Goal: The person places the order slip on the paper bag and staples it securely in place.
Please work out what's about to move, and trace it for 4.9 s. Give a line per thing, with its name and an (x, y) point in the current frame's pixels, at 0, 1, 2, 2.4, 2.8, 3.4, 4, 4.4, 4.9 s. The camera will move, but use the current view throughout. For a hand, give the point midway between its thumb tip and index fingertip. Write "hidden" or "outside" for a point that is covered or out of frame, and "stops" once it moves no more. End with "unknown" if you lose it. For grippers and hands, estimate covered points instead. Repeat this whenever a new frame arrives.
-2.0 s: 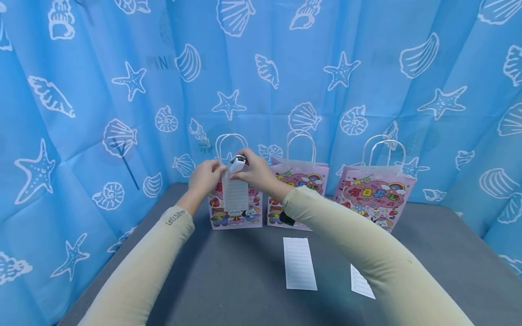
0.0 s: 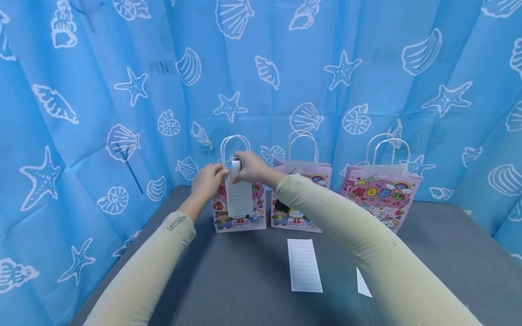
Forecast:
small white stapler: (236, 167) (258, 153) (302, 170) (312, 178) (325, 181) (345, 188) (359, 194) (368, 198) (380, 204)
left hand: (232, 174) (232, 172) (228, 166) (217, 169) (211, 180) (212, 194) (216, 206) (223, 215) (232, 225)
right hand: (237, 172) (256, 156) (301, 171) (310, 176) (321, 178) (342, 184) (358, 189) (369, 193) (381, 199)

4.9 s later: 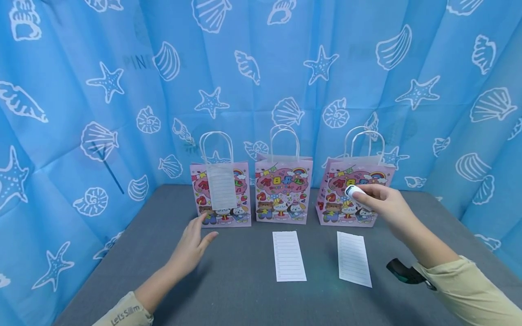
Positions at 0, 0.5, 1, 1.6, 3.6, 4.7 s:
small white stapler: (357, 195) (368, 201) (379, 211) (390, 225) (384, 246) (387, 245)
left hand: (217, 221) (224, 228) (232, 233) (237, 236) (249, 248) (263, 253)
right hand: (359, 190) (369, 196) (381, 204) (395, 215) (390, 228) (321, 239)

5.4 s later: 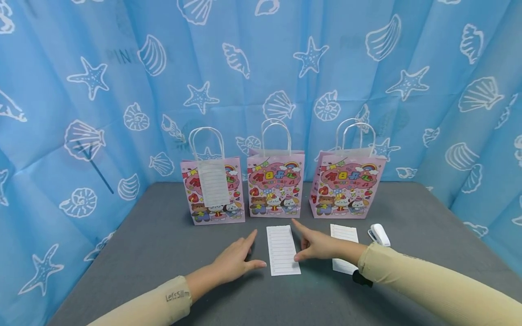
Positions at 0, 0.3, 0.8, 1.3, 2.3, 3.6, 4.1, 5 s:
white lined order slip: (283, 250) (283, 250) (282, 250) (283, 252) (280, 228) (281, 193) (279, 183) (277, 180)
left hand: (267, 248) (270, 246) (274, 246) (279, 243) (276, 227) (272, 160) (270, 150) (274, 160)
right hand: (297, 238) (295, 239) (292, 244) (290, 245) (297, 210) (299, 177) (297, 168) (295, 154)

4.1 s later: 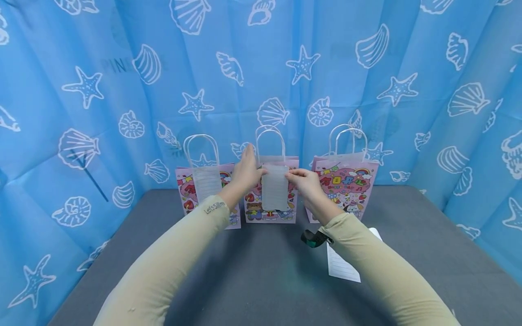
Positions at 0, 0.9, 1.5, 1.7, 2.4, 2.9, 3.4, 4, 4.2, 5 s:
left hand: (265, 155) (268, 165) stops
right hand: (291, 173) (289, 159) (298, 160) (314, 164) (362, 181) (380, 198) (381, 218) (382, 237) (381, 239) (377, 241)

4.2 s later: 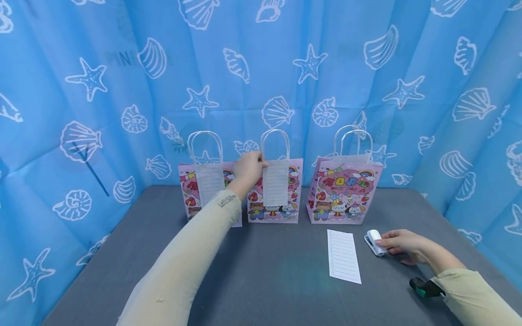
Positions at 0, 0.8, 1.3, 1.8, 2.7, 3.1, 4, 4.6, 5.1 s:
small white stapler: (375, 243) (375, 241) (370, 226) (362, 214) (345, 194) (338, 196) (313, 176) (290, 160) (276, 156)
right hand: (383, 241) (379, 243) (374, 228) (364, 211) (353, 187) (346, 185) (315, 175) (294, 161) (279, 159)

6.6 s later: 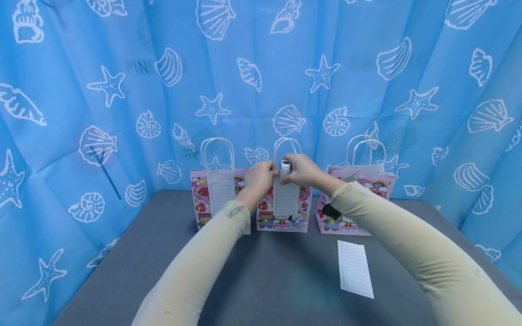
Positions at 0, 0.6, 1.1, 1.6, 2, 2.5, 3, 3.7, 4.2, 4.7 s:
small white stapler: (285, 169) (284, 169) (283, 170) (283, 170) (285, 171) (304, 150) (349, 160) (396, 181) (419, 197) (425, 211)
left hand: (283, 172) (282, 173) (284, 172) (283, 171) (284, 172) (283, 170) (272, 166) (260, 188) (259, 198) (259, 205)
right hand: (286, 175) (284, 174) (286, 175) (285, 175) (286, 177) (302, 153) (345, 155) (394, 176) (419, 189) (426, 200)

